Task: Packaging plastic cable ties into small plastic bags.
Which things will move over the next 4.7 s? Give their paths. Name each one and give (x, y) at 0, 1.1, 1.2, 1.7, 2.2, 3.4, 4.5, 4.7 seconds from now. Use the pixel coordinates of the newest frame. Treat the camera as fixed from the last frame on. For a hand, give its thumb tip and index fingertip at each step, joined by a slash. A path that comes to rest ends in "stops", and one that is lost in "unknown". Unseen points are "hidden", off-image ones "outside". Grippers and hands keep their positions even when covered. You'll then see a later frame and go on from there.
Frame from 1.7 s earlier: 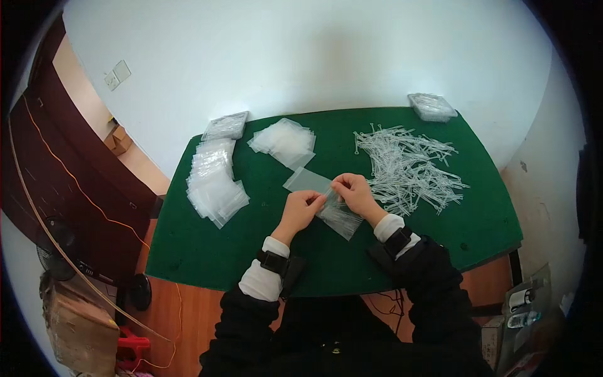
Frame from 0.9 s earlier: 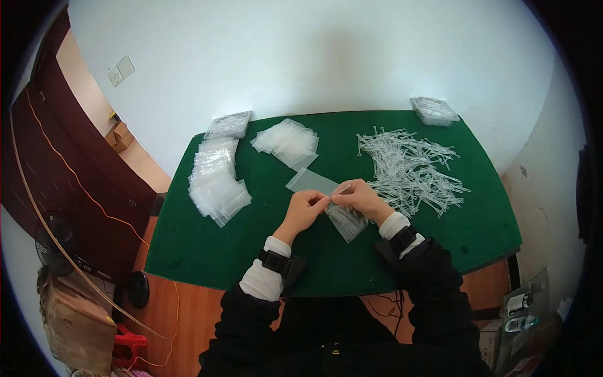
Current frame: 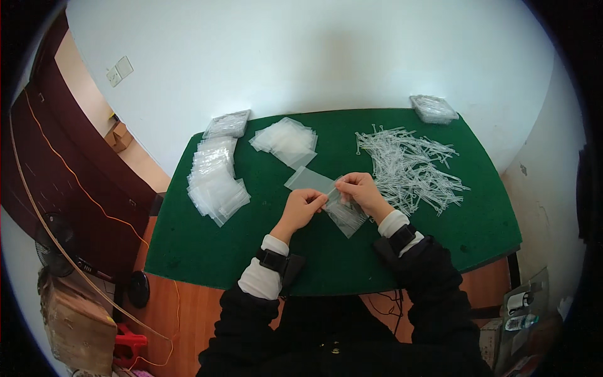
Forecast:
right hand: (338, 184)/(336, 186) (330, 191)/(329, 195) (330, 191)/(330, 195) (330, 190)/(331, 194) (336, 184)/(336, 187) (333, 199)/(331, 188) (341, 186)/(341, 179) (342, 184)/(343, 178)

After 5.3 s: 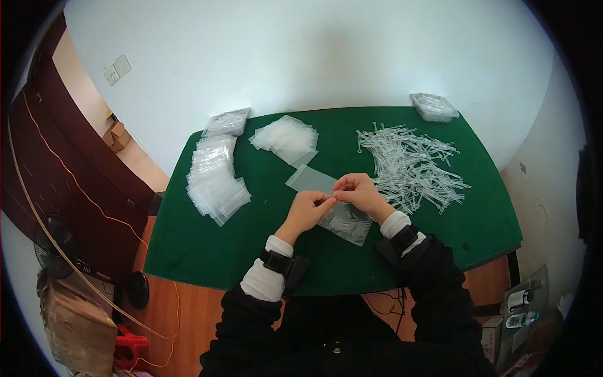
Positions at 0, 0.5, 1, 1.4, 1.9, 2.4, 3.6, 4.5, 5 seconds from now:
clear zip bag with cable ties: (348, 223) (349, 223) (350, 219) (354, 214) (355, 209) (354, 217) (354, 214) (349, 226) (349, 224)
right hand: (335, 195)/(335, 190) (335, 193)/(336, 188) (338, 189)/(340, 185) (344, 182)/(348, 177) (348, 178)/(352, 172) (339, 197)/(336, 183) (346, 187)/(346, 179) (336, 196)/(336, 189) (336, 193)/(337, 187)

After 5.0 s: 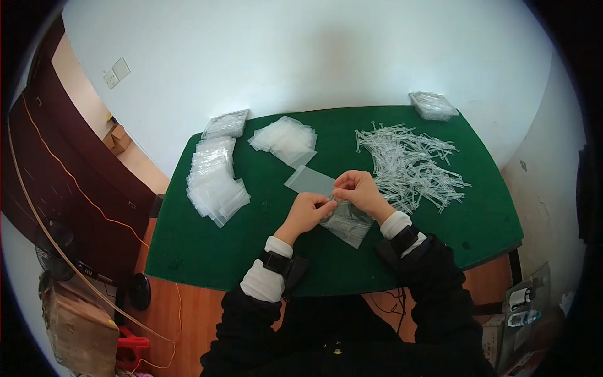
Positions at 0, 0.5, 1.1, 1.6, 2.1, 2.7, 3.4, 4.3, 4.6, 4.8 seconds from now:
clear zip bag with cable ties: (348, 224) (347, 217) (351, 216) (334, 206) (334, 186) (335, 186) (332, 186) (333, 190) stops
left hand: (334, 205)/(329, 211) (330, 202)/(327, 208) (332, 204)/(329, 212) (319, 191)/(317, 194) (319, 189)/(319, 195) (320, 190)/(320, 194) (320, 190)/(324, 184) (317, 187)/(317, 192) stops
right hand: (334, 193)/(335, 187) (340, 183)/(341, 177) (341, 183)/(342, 177) (333, 198)/(334, 196) (352, 166)/(354, 173) (357, 161)/(359, 169) (349, 168)/(347, 178) (350, 170)/(351, 177) (353, 165)/(356, 171) (355, 164)/(357, 169)

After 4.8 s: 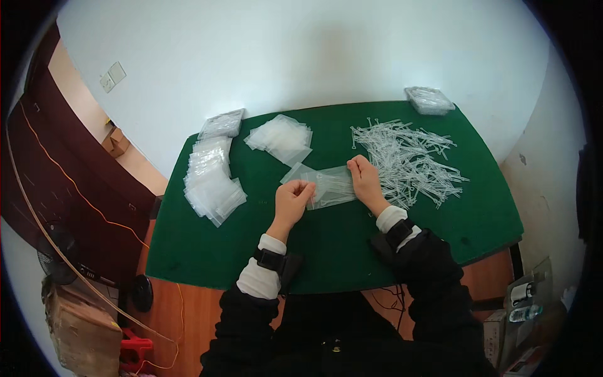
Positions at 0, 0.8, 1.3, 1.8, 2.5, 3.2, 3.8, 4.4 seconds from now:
clear zip bag with cable ties: (330, 187) (225, 200) (219, 203) (216, 187) (217, 196) stops
left hand: (312, 184)/(313, 190) (217, 197)/(220, 201) (219, 209)/(202, 201) (222, 204)/(211, 188) (272, 347)/(293, 349) outside outside/(371, 376) outside
right hand: (350, 161)/(352, 166) (356, 157)/(355, 161) (350, 159)/(350, 164) (345, 160)/(346, 166) (335, 165)/(339, 168) (335, 169)/(338, 172) (333, 172)/(336, 174) (331, 175)/(334, 175)

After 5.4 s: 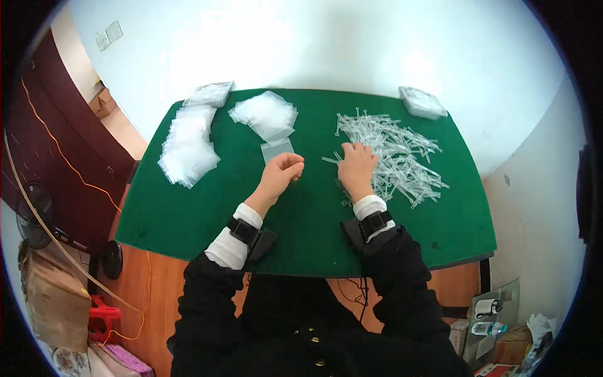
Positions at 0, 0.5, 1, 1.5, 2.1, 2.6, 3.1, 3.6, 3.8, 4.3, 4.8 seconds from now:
left hand: (301, 167)/(302, 163) (288, 157)/(289, 157) (169, 244)/(301, 338) (142, 287)/outside (145, 313)/outside (135, 321)/outside (182, 351)/outside (160, 327)/(351, 322) (121, 304)/(124, 295) (148, 340)/(119, 360) (129, 292)/(166, 342)
right hand: (343, 159)/(344, 150) (351, 160)/(352, 151) (312, 177)/(313, 174) stops

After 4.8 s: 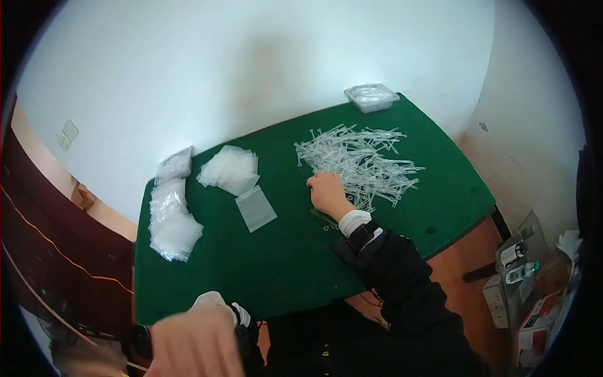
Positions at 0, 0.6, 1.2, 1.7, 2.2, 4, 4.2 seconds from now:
left hand: (156, 370)/outside (276, 209)/(280, 207) (282, 209)/(286, 206) (283, 210)/(286, 206) (284, 210)/(288, 207) (286, 212)/(289, 209) unknown
right hand: (316, 185)/(313, 186) (310, 201)/(301, 202) (347, 203)/(337, 205) (358, 202)/(349, 191) (357, 194)/(357, 190) (412, 203)/(410, 207) (393, 200)/(390, 202)

